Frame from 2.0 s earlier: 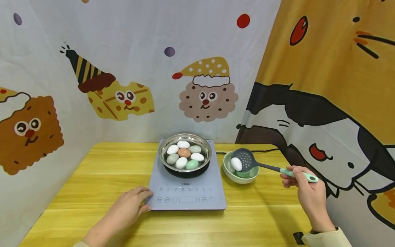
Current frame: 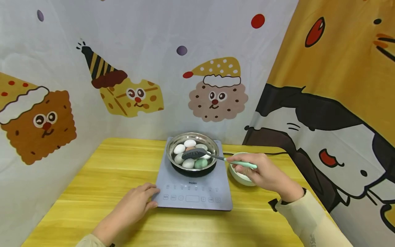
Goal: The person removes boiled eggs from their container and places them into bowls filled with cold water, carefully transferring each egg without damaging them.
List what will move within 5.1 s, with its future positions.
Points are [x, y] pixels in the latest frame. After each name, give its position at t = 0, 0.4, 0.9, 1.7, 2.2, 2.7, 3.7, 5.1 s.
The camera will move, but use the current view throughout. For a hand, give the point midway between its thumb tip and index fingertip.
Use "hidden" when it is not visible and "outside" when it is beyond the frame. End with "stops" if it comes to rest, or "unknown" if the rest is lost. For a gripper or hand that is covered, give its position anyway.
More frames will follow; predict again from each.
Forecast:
slotted spoon with mint handle: [216, 157] [210, 158] [212, 160] [222, 161] [236, 157] [242, 160] [283, 171] [273, 168]
white egg: [188, 163] [188, 163] [189, 163] [192, 162] [205, 154] [215, 150] [255, 165] [248, 167]
right hand: [231, 166] [225, 165] [233, 168] [246, 158] [264, 155] [268, 160] [308, 177] [286, 185]

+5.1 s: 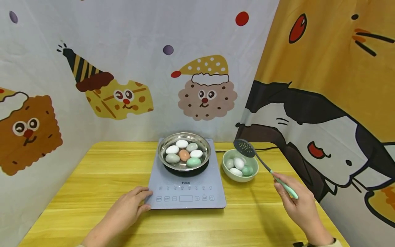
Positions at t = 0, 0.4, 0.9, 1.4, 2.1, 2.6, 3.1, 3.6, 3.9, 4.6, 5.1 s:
slotted spoon with mint handle: [263, 163] [237, 154] [214, 161] [208, 157] [213, 157] [226, 157] [234, 160] [237, 161] [241, 161] [282, 165] [274, 167]
mint green egg: [193, 162] [193, 162] [193, 162] [179, 164] [177, 151] [191, 149] [205, 149] [211, 149] [213, 150] [248, 153] [248, 159]
right hand: [276, 179] [258, 173] [229, 173] [229, 160] [236, 152] [252, 155] [263, 159] [267, 159] [272, 159] [311, 169] [290, 176]

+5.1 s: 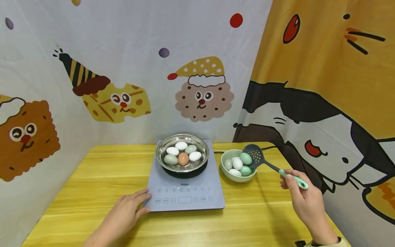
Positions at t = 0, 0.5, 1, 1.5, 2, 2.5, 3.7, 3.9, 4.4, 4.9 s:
slotted spoon with mint handle: [272, 166] [264, 168] [253, 149] [208, 148] [194, 151] [188, 160] [201, 165] [201, 165] [204, 162] [218, 158]
pale grey egg: [171, 159] [171, 159] [171, 159] [171, 159] [171, 159] [171, 162] [178, 165] [178, 165] [172, 162] [186, 156]
right hand: [287, 175] [270, 186] [279, 157] [228, 155] [209, 162] [201, 173] [221, 176] [222, 177] [228, 159] [247, 156]

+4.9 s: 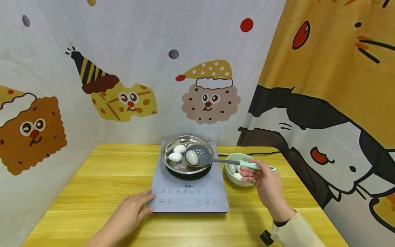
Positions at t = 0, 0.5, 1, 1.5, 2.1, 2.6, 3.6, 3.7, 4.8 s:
slotted spoon with mint handle: [225, 161] [236, 162] [266, 167] [281, 161] [265, 155] [246, 150] [210, 163] [210, 163] [229, 159]
pale grey egg: [192, 158] [202, 157] [229, 160] [249, 153] [237, 158] stops
brown egg: [197, 161] [197, 161] [197, 161] [197, 161] [197, 161] [197, 161] [185, 165] [183, 165] [196, 153]
right hand: [253, 160] [266, 160] [296, 165] [309, 165] [283, 168] [270, 163] [232, 167] [233, 162] [258, 157]

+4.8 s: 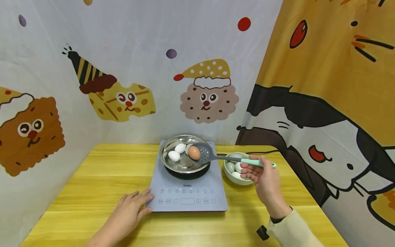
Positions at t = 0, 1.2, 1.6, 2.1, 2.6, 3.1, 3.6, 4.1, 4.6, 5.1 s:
slotted spoon with mint handle: [227, 158] [231, 161] [234, 162] [245, 166] [284, 171] [280, 172] [275, 176] [276, 161] [203, 152] [195, 158]
brown egg: [194, 153] [209, 148] [210, 149] [218, 153] [248, 158] [252, 160] [250, 166] [247, 175] stops
right hand: [256, 156] [260, 162] [262, 163] [277, 166] [315, 176] [301, 179] [286, 189] [298, 172] [218, 168] [210, 170]

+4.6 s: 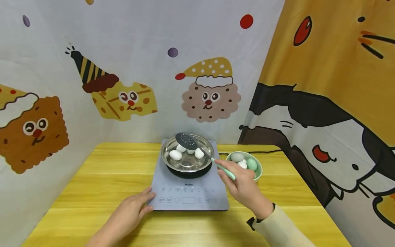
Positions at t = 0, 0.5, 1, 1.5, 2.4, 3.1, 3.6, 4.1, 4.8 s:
slotted spoon with mint handle: [204, 152] [196, 158] [209, 164] [211, 164] [223, 159] [226, 161] [241, 164] [261, 176] [265, 182]
white egg: [175, 155] [174, 158] [179, 163] [177, 159] [201, 151] [194, 155] [205, 157] [225, 165] [237, 167]
right hand: [219, 167] [210, 170] [228, 161] [235, 161] [248, 159] [254, 161] [271, 161] [296, 176] [298, 183]

